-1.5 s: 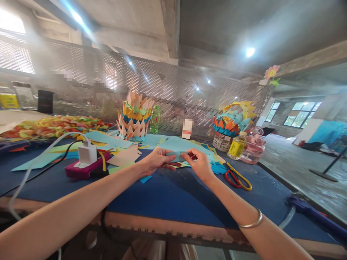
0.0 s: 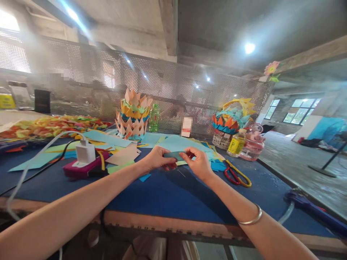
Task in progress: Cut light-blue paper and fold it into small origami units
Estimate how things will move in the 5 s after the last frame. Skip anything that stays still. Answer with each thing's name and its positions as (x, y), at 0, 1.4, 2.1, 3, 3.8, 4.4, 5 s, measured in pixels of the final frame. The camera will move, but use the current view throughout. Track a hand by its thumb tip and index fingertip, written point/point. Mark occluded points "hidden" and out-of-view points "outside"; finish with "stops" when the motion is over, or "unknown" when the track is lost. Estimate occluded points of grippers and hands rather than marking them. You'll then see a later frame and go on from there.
small light-blue paper piece: (174, 156) (174, 151) (178, 153) (173, 161) (168, 156) stops
scissors with red and yellow handles: (233, 172) (233, 172) (233, 172) (233, 172) (233, 172) (230, 166) (188, 161)
left hand: (179, 160)/(177, 162) (177, 157)/(172, 160) (177, 158)/(172, 161) (178, 159)/(177, 160) (174, 152)/(172, 154) (174, 151)/(173, 152) (174, 149)/(173, 150)
right hand: (180, 154)/(183, 156) (184, 151)/(184, 154) (180, 158)/(180, 159) (176, 166)/(176, 167) (230, 167)/(232, 165) (230, 165)/(235, 164) (183, 165)/(183, 162)

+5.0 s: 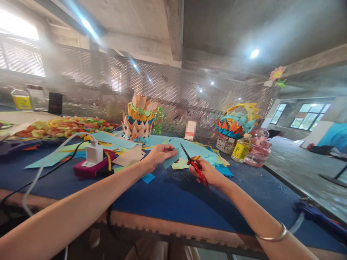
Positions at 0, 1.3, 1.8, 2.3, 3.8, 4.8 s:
small light-blue paper piece: (171, 158) (170, 161) (170, 161) (170, 161) (173, 166) (171, 163)
scissors with red and yellow handles: (194, 165) (194, 168) (194, 168) (194, 168) (194, 171) (238, 175)
left hand: (179, 152)/(178, 153) (179, 153)/(179, 153) (179, 153)/(179, 155) (179, 153)/(179, 155) (182, 159)/(182, 160) (180, 157)/(180, 159)
right hand: (187, 168)/(187, 165) (187, 170)/(190, 173) (186, 170)/(190, 173) (186, 171)/(190, 174) (185, 172)/(194, 176) (235, 165)/(240, 166)

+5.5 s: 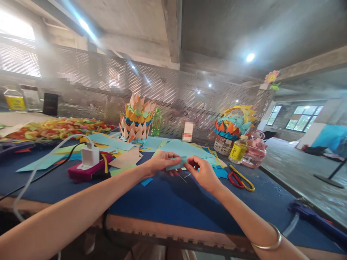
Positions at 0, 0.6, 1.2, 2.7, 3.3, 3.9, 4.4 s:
small light-blue paper piece: (177, 163) (175, 155) (177, 157) (177, 158) (178, 153) (180, 151) (180, 150)
left hand: (183, 160)/(184, 161) (178, 159)/(179, 161) (175, 147)/(181, 160) (177, 159)/(176, 156) (177, 166)/(182, 158) (179, 165)/(182, 160) (181, 164)/(182, 160)
right hand: (186, 164)/(187, 167) (181, 159)/(179, 148) (188, 157)/(184, 155) (178, 168)/(176, 164) (179, 161)/(182, 163) (181, 159)/(184, 163) (182, 159)/(185, 161)

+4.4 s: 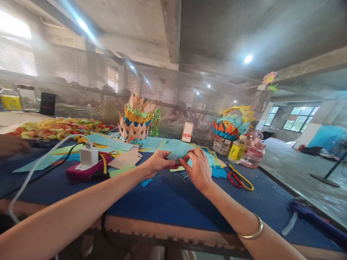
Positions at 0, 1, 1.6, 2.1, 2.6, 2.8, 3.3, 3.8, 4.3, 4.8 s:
left hand: (180, 164)/(181, 160) (180, 163)/(180, 160) (182, 163)/(182, 159) (181, 160)/(179, 162) (181, 161)/(178, 162) (180, 159)/(177, 161) (179, 158)/(175, 162) (180, 163)/(179, 161) (170, 154)/(184, 145) (178, 159)/(180, 159)
right hand: (181, 159)/(185, 162) (180, 160)/(188, 149) (181, 160)/(188, 149) (180, 160)/(187, 149) (182, 161)/(188, 149) (182, 158)/(188, 149) (186, 156)/(190, 148) (183, 156)/(183, 158) (184, 158)/(186, 160) (182, 159)/(184, 161)

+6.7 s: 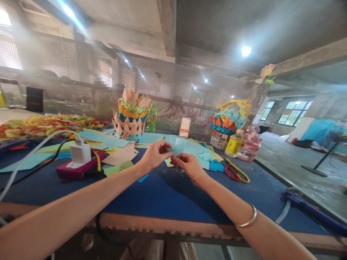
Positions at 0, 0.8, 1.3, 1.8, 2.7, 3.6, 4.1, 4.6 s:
left hand: (174, 154)/(172, 150) (174, 149)/(173, 148) (174, 153)/(173, 150) (174, 154)/(173, 149) (175, 155)/(174, 151) (175, 150)/(175, 153) (175, 155)/(173, 157) (171, 148)/(169, 149)
right hand: (172, 158)/(173, 163) (173, 158)/(175, 163) (172, 158)/(173, 163) (173, 157)/(174, 164) (173, 159)/(172, 165) (174, 157)/(175, 165) (184, 155)/(183, 141) (176, 159)/(171, 156)

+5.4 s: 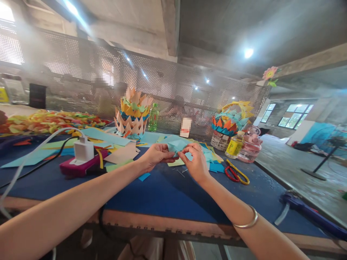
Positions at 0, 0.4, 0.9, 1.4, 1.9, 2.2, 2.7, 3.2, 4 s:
left hand: (178, 154)/(178, 151) (178, 154)/(179, 151) (179, 154)/(178, 151) (178, 151)/(177, 149) (178, 153)/(177, 150) (177, 153)/(173, 151) (173, 147)/(169, 146) (173, 148)/(171, 150) (175, 148)/(170, 149)
right hand: (181, 152)/(182, 154) (181, 152)/(183, 154) (181, 151)/(184, 152) (178, 153)/(183, 157) (178, 153)/(182, 159) (179, 153)/(178, 160) (183, 157)/(181, 148) (182, 159)/(173, 153) (179, 157)/(173, 154)

